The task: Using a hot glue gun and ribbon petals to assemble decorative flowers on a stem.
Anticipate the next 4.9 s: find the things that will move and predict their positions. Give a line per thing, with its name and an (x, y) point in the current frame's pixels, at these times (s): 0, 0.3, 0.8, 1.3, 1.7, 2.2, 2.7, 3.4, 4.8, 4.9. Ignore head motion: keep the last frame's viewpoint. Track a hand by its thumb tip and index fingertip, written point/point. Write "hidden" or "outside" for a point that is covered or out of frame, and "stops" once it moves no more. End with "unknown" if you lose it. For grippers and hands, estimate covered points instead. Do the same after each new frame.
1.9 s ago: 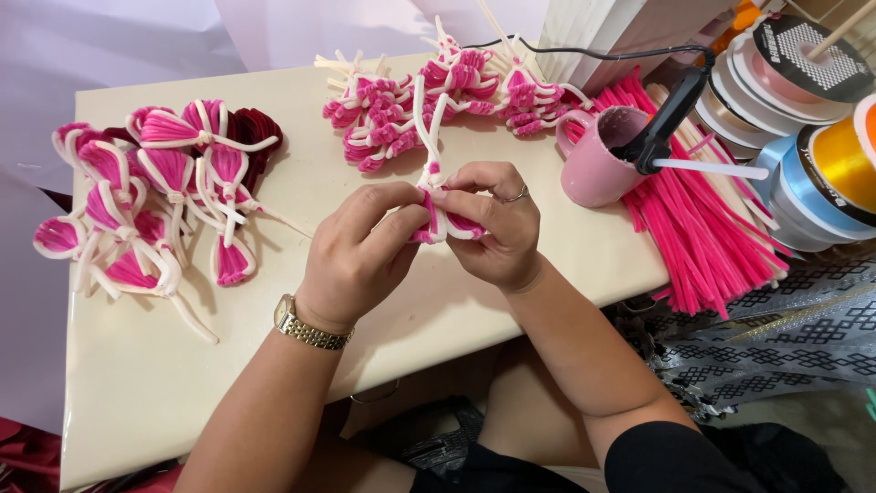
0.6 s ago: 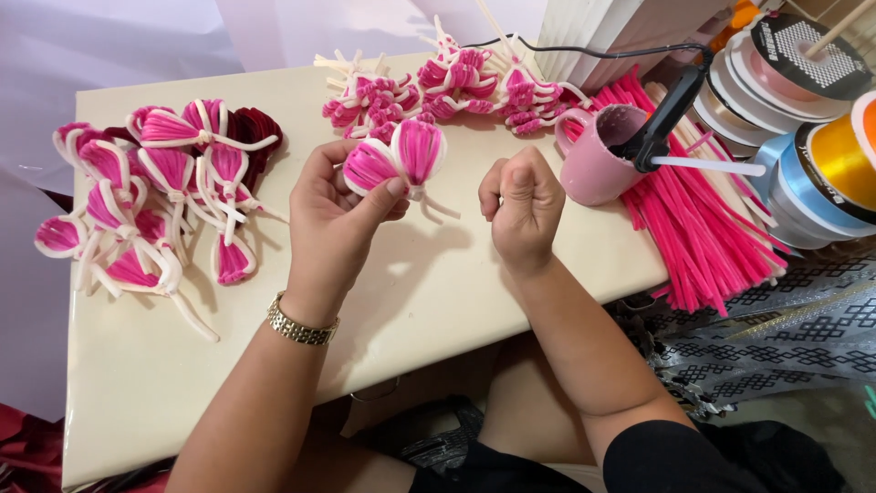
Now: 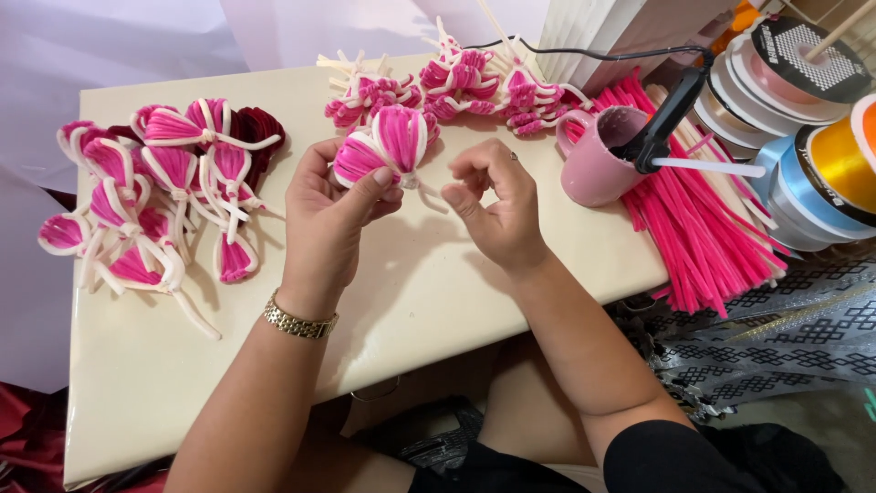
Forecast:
pink and white joined petal pair: (382, 149) (387, 150) (351, 131) (345, 126) (396, 152) (432, 179) (446, 242) (454, 241) (529, 79) (528, 80)
left hand: (386, 170)/(360, 148) (392, 172)/(367, 148) (356, 152)/(332, 133) (351, 147)/(328, 131) (401, 176)/(377, 151) (432, 203)/(414, 180) (432, 227)/(443, 229) (432, 222)/(444, 229) (392, 191)/(408, 179) (383, 194)/(408, 176)
right hand: (442, 183)/(453, 168) (431, 185)/(431, 182) (579, 127)/(546, 169) (494, 194)/(483, 191) (528, 275)/(526, 258) (437, 203)/(439, 187) (436, 230)/(448, 217) (450, 233)/(449, 221) (562, 60)/(536, 72) (566, 68)/(544, 79)

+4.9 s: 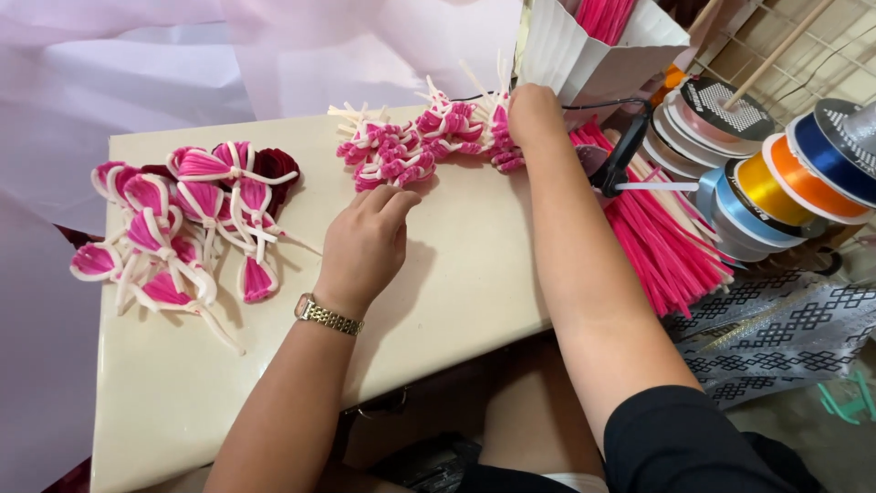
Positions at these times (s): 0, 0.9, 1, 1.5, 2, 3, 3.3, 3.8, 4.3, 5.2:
pink petal with white rim and stem: hidden hidden hidden hidden (317, 158) (423, 237) (427, 234) (408, 189) (397, 187) (406, 189)
pink petal with white rim and stem: hidden hidden hidden hidden (309, 122) (464, 189) (469, 198) stops
black hot glue gun: (621, 153) (621, 153) (621, 153) (621, 153) (621, 153) (621, 153) (621, 153) (621, 153) (621, 153) (560, 189)
left hand: (391, 216)/(413, 200) (365, 207)/(359, 211) (352, 203)/(357, 207) (249, 223)/(249, 211) (246, 163)/(238, 162) (355, 206)/(365, 185) (376, 218)/(373, 206) (420, 206)/(413, 204) (397, 203)/(398, 202) (411, 211)/(412, 205)
right hand: (534, 116)/(517, 125) (533, 351)/(534, 335) (561, 358)/(547, 367) (578, 413)/(584, 415) (542, 340)/(521, 337) (457, 206)/(465, 180) (439, 249)/(454, 241) (413, 224)/(421, 205) (665, 213)/(671, 210) (545, 215)/(540, 185)

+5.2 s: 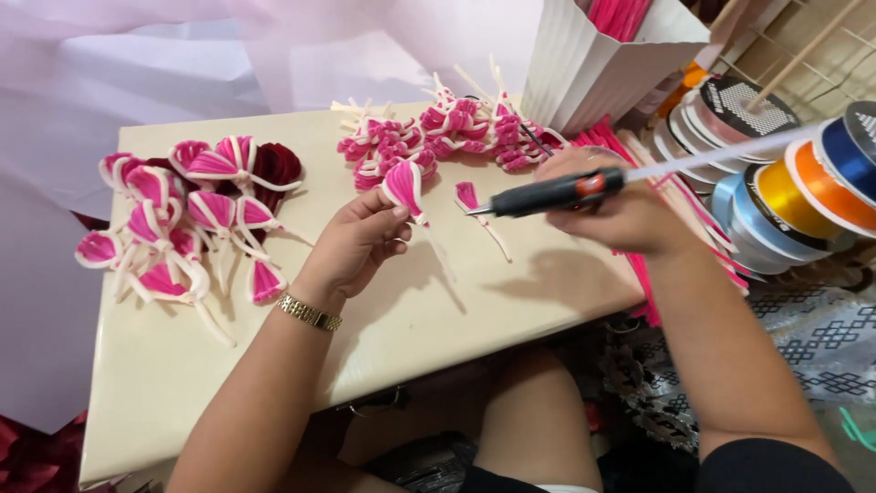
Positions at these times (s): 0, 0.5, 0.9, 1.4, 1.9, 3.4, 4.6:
pink petal with white rim and stem: (404, 188) (409, 188) (408, 187) (408, 188) (407, 186) (395, 182) (373, 167)
pink petal with white rim and stem: (468, 197) (468, 197) (468, 197) (468, 197) (468, 197) (468, 197) (445, 230)
black hot glue gun: (558, 193) (512, 191) (511, 190) (514, 193) (511, 201) (663, 141) (627, 157)
left hand: (406, 211)/(408, 204) (410, 211)/(410, 206) (408, 210)/(408, 206) (408, 210)/(409, 207) (408, 210)/(408, 204) (399, 208)/(398, 203) (379, 193)/(380, 187)
right hand: (543, 219)/(539, 189) (497, 211)/(510, 206) (496, 208)/(514, 204) (499, 215)/(519, 207) (499, 222)/(521, 215) (666, 142)/(654, 141) (447, 231)/(455, 232)

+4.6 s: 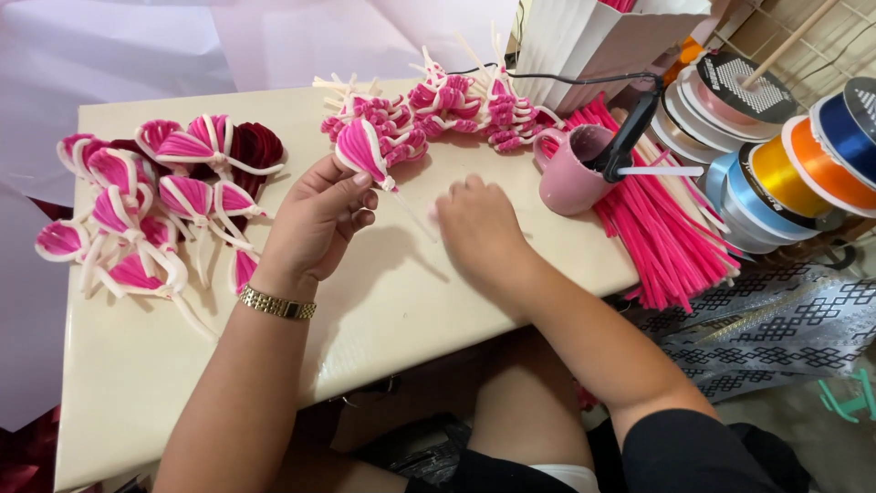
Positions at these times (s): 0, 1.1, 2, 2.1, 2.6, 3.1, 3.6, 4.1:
pink petal with white rim and stem: (361, 149) (381, 162) (407, 186) (413, 189) (394, 178) (411, 194) (430, 217) (429, 212)
pink petal with white rim and stem: (438, 215) (428, 146) (470, 153) (472, 153) (482, 163) (480, 171) (472, 193) (455, 178)
left hand: (369, 178)/(370, 170) (382, 185)/(382, 180) (413, 209)/(427, 183) (416, 212)/(430, 189) (392, 204)/(409, 194) (408, 220)/(426, 203) (424, 239)/(447, 223) (426, 235)/(447, 216)
right hand: (439, 216)/(448, 217) (432, 157)/(433, 163) (465, 149)/(468, 151) (462, 151)/(467, 153) (469, 160)/(464, 161) (464, 153)/(471, 186) (442, 185)/(468, 214) (438, 182)/(464, 211)

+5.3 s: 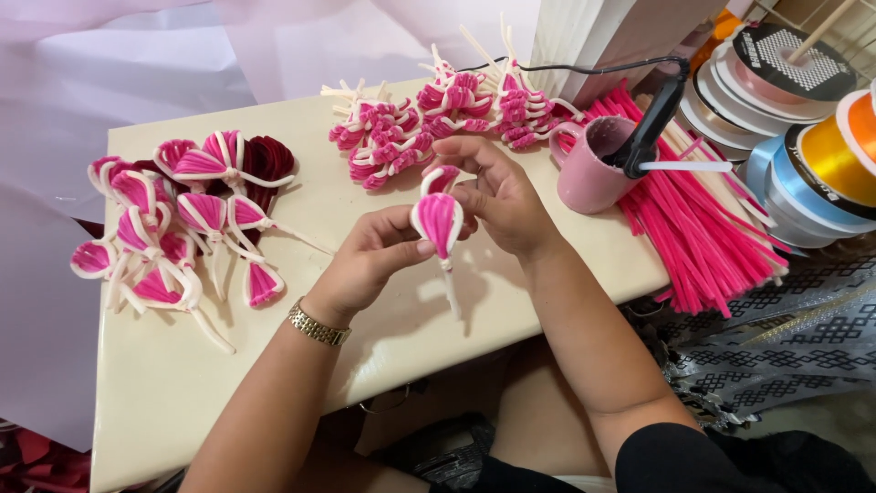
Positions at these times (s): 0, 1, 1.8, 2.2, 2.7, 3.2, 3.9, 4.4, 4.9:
pink petal with white rim and stem: (438, 223) (396, 179) (401, 182) (400, 183) (400, 209) (396, 204) (403, 214) (406, 222) (407, 224)
pink petal with white rim and stem: (439, 182) (475, 157) (448, 169) (445, 172) (452, 190) (444, 186) (451, 204) (451, 214) (449, 213)
left hand: (440, 247)/(453, 226) (407, 205)/(402, 198) (403, 200)/(403, 191) (405, 201)/(404, 193) (401, 209)/(400, 200) (405, 211)/(399, 206) (398, 216)/(410, 211) (401, 221)/(414, 222) (400, 223)/(414, 227)
right hand: (450, 189)/(441, 147) (469, 172)/(490, 124) (442, 180)/(462, 144) (436, 184)/(458, 151) (434, 198)/(444, 187) (435, 198)/(447, 184) (443, 201)/(445, 204) (437, 208)/(447, 215) (443, 207)/(449, 214)

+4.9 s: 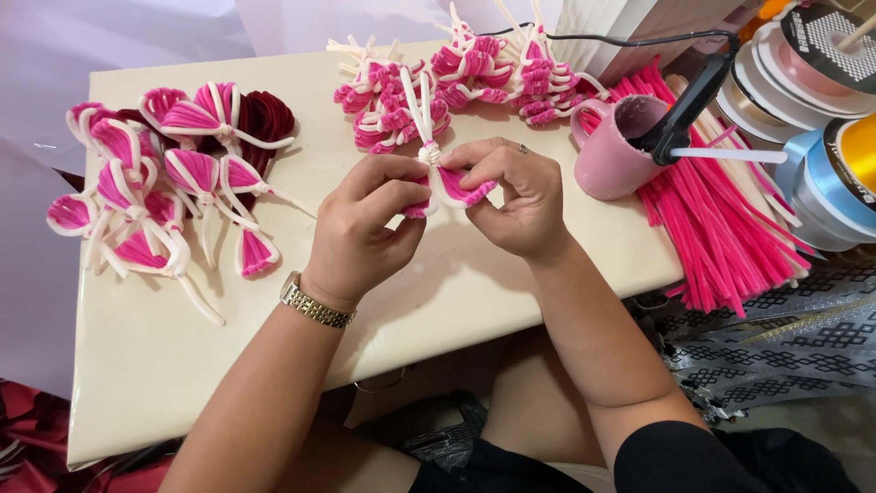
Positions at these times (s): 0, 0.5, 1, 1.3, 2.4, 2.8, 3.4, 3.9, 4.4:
pink petal with white rim and stem: (418, 197) (418, 199) (413, 191) (405, 151) (404, 144) (403, 141) (402, 143) (395, 137) (385, 132)
pink petal with white rim and stem: (464, 188) (462, 189) (466, 175) (455, 143) (452, 137) (447, 135) (444, 137) (436, 132) (428, 123)
left hand: (410, 195)/(425, 201) (411, 196)/(426, 202) (407, 180)/(423, 182) (416, 170)/(408, 160) (425, 172)/(406, 152) (418, 167)/(403, 153) (416, 170)/(406, 157) (414, 165)/(400, 154) (413, 159)/(395, 149)
right hand: (458, 181)/(465, 188) (456, 182)/(461, 190) (454, 176)/(460, 178) (439, 164)/(444, 139) (427, 162)/(437, 139) (421, 158)/(432, 139) (421, 160)/(429, 144) (415, 160)/(423, 140) (407, 152)/(414, 131)

